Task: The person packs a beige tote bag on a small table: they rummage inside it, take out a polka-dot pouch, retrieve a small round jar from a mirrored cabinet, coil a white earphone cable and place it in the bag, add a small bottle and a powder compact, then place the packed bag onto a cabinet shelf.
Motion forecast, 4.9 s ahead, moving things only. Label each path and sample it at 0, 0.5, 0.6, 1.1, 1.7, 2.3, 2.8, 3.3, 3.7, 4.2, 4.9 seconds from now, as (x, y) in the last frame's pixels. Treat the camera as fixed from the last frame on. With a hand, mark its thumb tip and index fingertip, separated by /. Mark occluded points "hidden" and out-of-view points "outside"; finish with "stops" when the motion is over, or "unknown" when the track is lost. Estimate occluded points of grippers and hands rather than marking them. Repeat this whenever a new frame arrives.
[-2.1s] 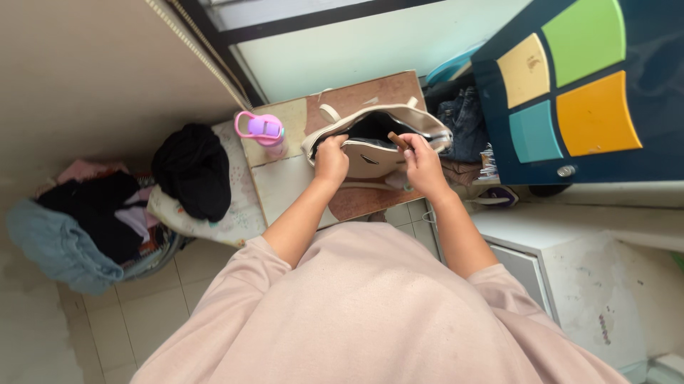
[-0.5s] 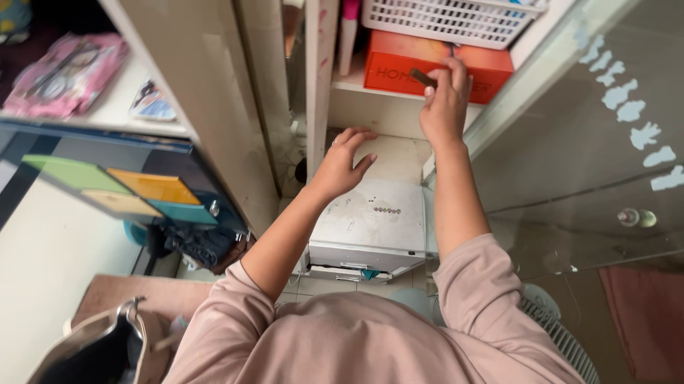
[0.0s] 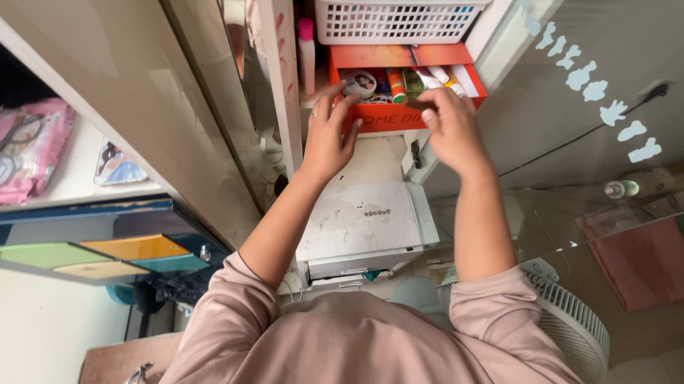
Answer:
beige tote bag: (139, 377) (139, 377) (139, 377) (139, 377) (139, 377) (139, 377) outside outside outside outside outside
left hand: (358, 124)/(357, 96) (358, 122)/(362, 95) (358, 121)/(364, 96) (355, 117)/(357, 85) (339, 187)/(309, 156) (195, 377)/(158, 371) outside outside outside outside outside
right hand: (425, 110)/(423, 98) (448, 78)/(458, 73) (439, 78)/(449, 75) (386, 134)/(403, 103) (364, 138)/(386, 94) (225, 368)/(205, 363) outside outside outside outside outside

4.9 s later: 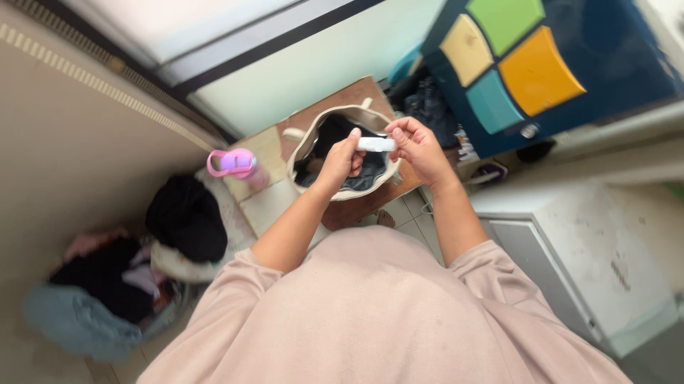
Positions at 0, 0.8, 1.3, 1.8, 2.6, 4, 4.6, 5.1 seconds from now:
beige tote bag: (340, 151) (340, 151) (340, 151) (340, 151) (340, 151) (340, 151) (331, 184) (328, 182)
white and pink tube: (375, 144) (663, 232) outside outside hidden hidden hidden hidden
left hand: (353, 131)/(360, 154) (628, 229)/(623, 232) outside outside outside (333, 186)/(329, 175) (295, 230)/(302, 224) (294, 227)/(301, 224)
right hand: (395, 130)/(389, 131) outside outside outside outside (362, 181)/(357, 176) (330, 189)/(317, 184) (324, 198)/(322, 193)

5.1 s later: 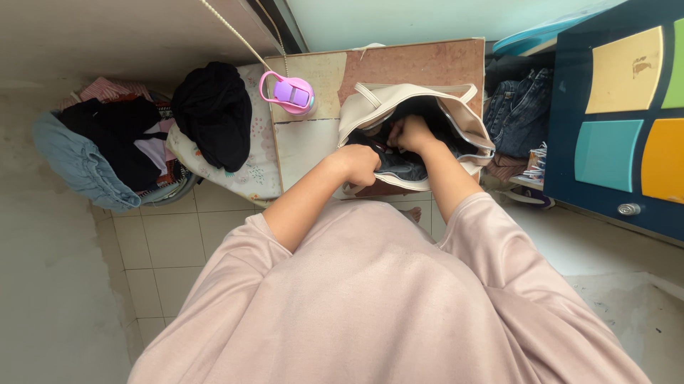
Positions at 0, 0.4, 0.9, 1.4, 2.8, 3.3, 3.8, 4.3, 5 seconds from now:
beige tote bag: (413, 137) (417, 141) (423, 127) (453, 133) stops
small red bottle with white cap: hidden hidden (412, 131) (530, 139) outside outside outside outside outside
small white bottle with red tip: hidden hidden (431, 124) (601, 177) hidden hidden hidden hidden hidden
left hand: (362, 176)/(369, 175) (369, 179)/(380, 177) (399, 176)/(408, 126) (535, 136)/(540, 137) outside outside outside outside outside
right hand: (394, 147)/(395, 140) (394, 163)/(399, 154) (417, 137)/(429, 128) (629, 162)/(599, 158) outside outside outside unknown

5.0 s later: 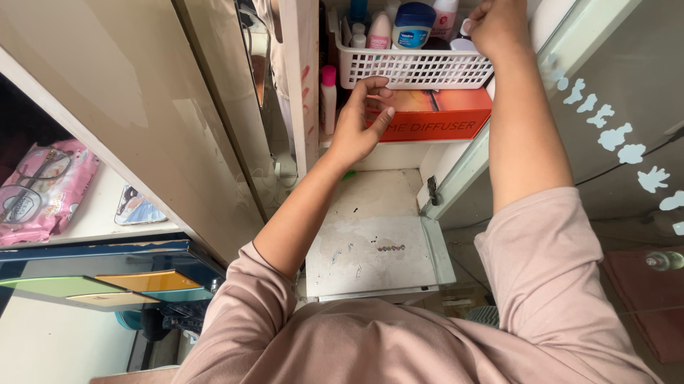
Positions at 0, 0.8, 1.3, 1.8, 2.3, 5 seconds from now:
left hand: (391, 113)/(384, 83) (311, 275)/(301, 260) outside outside outside (386, 118)/(385, 104)
right hand: (471, 24)/(479, 21) (337, 282)/(332, 270) outside outside outside (476, 4)/outside

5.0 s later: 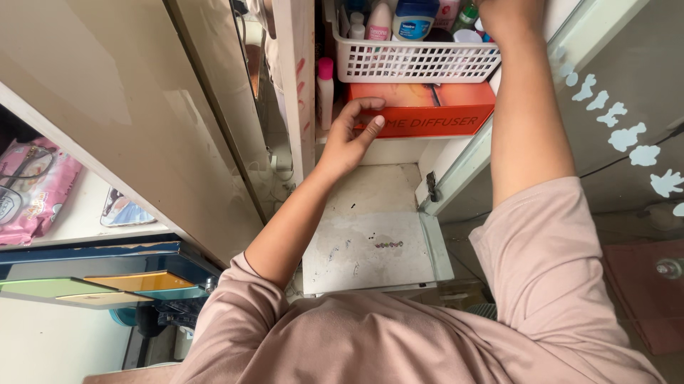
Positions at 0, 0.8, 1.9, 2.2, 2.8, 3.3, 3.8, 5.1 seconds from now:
small green bottle: (466, 17) (449, 21) stops
left hand: (382, 120)/(380, 105) (386, 118)/(387, 105) (384, 104)/(386, 93) (384, 105)/(386, 93) (382, 132)/(383, 120) (374, 121)/(376, 108) (391, 122)/(393, 109) outside
right hand: outside (473, 5)/(475, 4) (454, 20)/(458, 7) (461, 13)/outside (489, 4)/outside (463, 14)/(470, 2) (467, 17)/(469, 0) outside

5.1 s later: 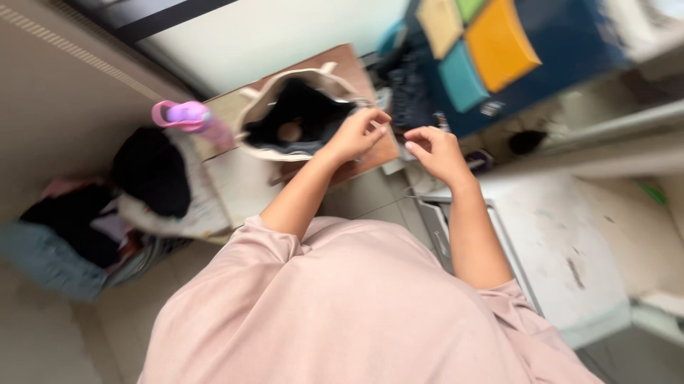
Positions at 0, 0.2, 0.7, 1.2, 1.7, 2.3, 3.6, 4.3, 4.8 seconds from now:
beige tote bag: (297, 115) (297, 115) (277, 117) (287, 122) (298, 113) (298, 113) hidden hidden hidden
round peach powder compact: (290, 132) (290, 132) (290, 132) (301, 156) (355, 101) (539, 200) outside outside outside
left hand: (382, 130)/(383, 119) (284, 118)/(284, 107) (193, 112)/(199, 90) (207, 110)/(211, 89) (301, 82)/(303, 59) (580, 193)/(572, 210) outside outside outside
right hand: (408, 145)/(408, 136) (319, 125)/(317, 119) (263, 137)/(254, 126) (274, 148)/(281, 140) (344, 83)/(347, 76) (593, 231)/(615, 220) unknown

